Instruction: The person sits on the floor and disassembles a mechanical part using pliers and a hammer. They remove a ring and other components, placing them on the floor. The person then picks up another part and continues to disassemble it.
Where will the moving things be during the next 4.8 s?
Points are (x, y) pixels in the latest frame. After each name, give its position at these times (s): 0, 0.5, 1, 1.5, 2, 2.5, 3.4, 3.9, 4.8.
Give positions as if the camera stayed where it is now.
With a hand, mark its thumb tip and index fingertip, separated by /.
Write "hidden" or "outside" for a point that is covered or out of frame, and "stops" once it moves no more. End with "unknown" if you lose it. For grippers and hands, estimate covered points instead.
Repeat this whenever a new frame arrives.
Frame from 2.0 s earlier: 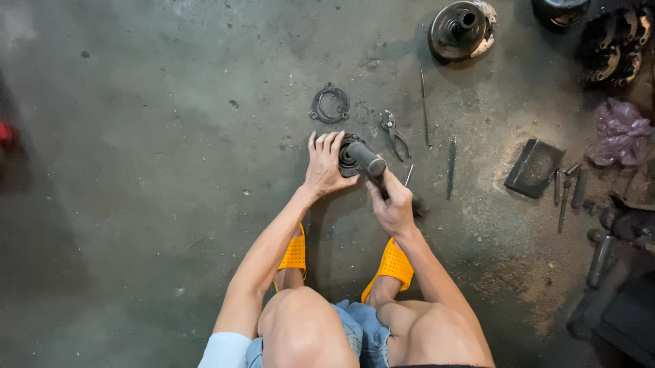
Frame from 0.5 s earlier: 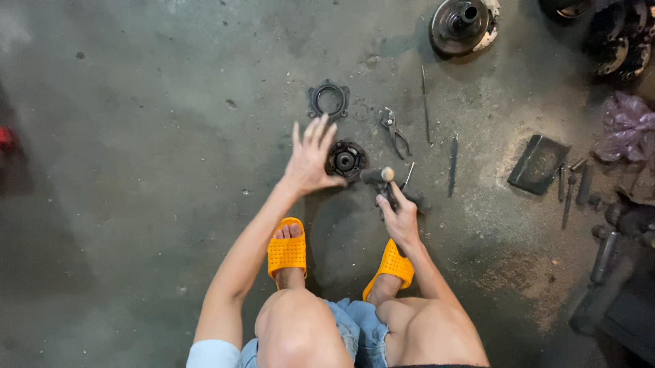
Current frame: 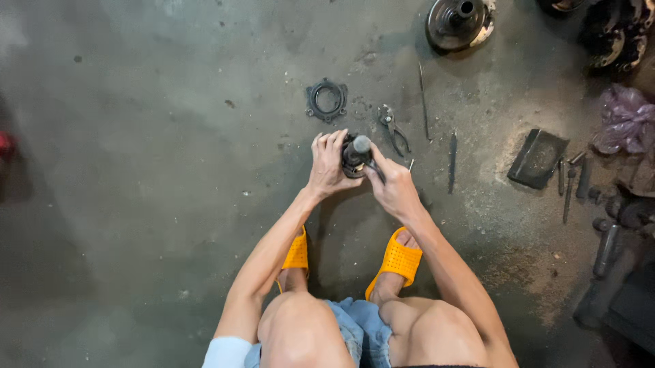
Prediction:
metal hammer: (368, 159) (381, 167) (396, 167) (380, 174) (367, 163) (439, 127) (466, 127) stops
round black clutch hub plate: (352, 156) (354, 154) (349, 159) (348, 155) (353, 154) (333, 212) (328, 167) stops
curved clutch shoe: hidden hidden hidden hidden hidden hidden (358, 155) (339, 158) (336, 174)
left hand: (362, 180)/(348, 132) (364, 178)/(349, 131) (324, 174)/(356, 143) (357, 177)/(341, 133) (359, 179)/(346, 130) (336, 172)/(323, 135) (339, 179)/(336, 174) (342, 168)/(340, 160) (339, 184)/(334, 171)
right hand: (367, 173)/(370, 148) (375, 179)/(379, 159) (393, 185)/(401, 165) (375, 188)/(381, 164) (367, 178)/(369, 154) (433, 147)/(446, 124) (378, 185)/(384, 163) (357, 167)/(356, 162) (350, 170)/(346, 166)

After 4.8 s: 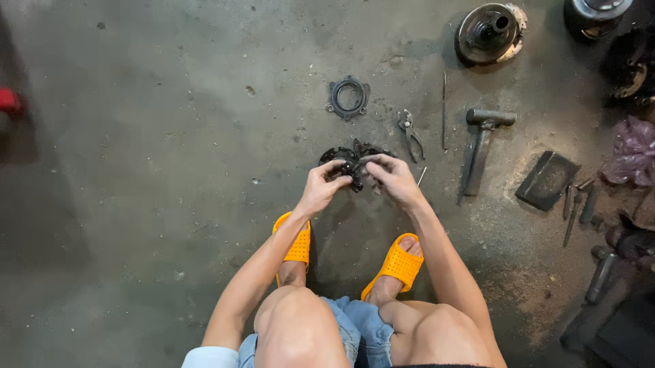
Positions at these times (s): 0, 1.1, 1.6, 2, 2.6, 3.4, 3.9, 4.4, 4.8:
thin metal rod: (444, 109) (444, 109) (433, 104) (371, 165) (371, 190) (404, 152) (401, 151) (392, 167) (396, 134)
curved clutch shoe: (353, 174) (337, 160) (329, 155) (326, 149) (328, 175) (298, 118) stops
curved clutch shoe: hidden hidden hidden hidden hidden (364, 151) (361, 134) (350, 140) (330, 141)
curved clutch shoe: hidden hidden hidden hidden hidden (382, 157) (379, 157) (369, 154) (362, 151)
left hand: (355, 184)/(351, 171) (340, 171)/(337, 157) (336, 165)/(333, 153) (337, 162)/(333, 148) (343, 195)/(338, 172) (355, 154)/(356, 146) (369, 155)/(368, 138) (359, 159)/(353, 139) (342, 152)/(337, 137)
right hand: (368, 171)/(364, 166) (391, 116)/(393, 103) (429, 119)/(431, 111) (372, 174)/(367, 170) (339, 201)/(357, 197) (386, 154)/(390, 163) (377, 161)/(382, 146) (363, 163)/(366, 155) (377, 141)/(380, 140)

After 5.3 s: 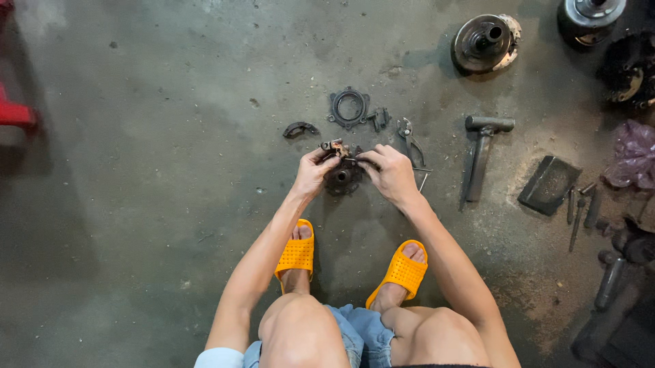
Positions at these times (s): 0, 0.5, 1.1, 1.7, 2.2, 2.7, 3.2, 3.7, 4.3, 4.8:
thin metal rod: (387, 166) (400, 174) (422, 163) (407, 168) (405, 157) (403, 173) (397, 142) (430, 140) (438, 153) (438, 153)
curved clutch shoe: (334, 149) (338, 161) (291, 127) (293, 130) (293, 130) (293, 130) (293, 130) (293, 130) hidden hidden
curved clutch shoe: (359, 154) (359, 154) (359, 154) (378, 153) (343, 156) (344, 162) (322, 163) (263, 145) (260, 129) (300, 133)
left hand: (343, 161)/(340, 150) (349, 172)/(342, 155) (291, 135)/(288, 122) (367, 163)/(359, 156) (348, 163)/(347, 149) (354, 174)/(352, 158) (334, 165)/(330, 155) (277, 153)/(270, 139) (272, 186)/(267, 175) (277, 201)/(278, 193)
right hand: (360, 168)/(361, 164) (344, 183)/(363, 180) (400, 164)/(398, 159) (374, 172)/(384, 167) (387, 162)/(384, 161) (359, 176)/(364, 174) (371, 150)/(381, 147) (425, 142)/(426, 135) (296, 119)/(284, 110) (307, 138)/(302, 136)

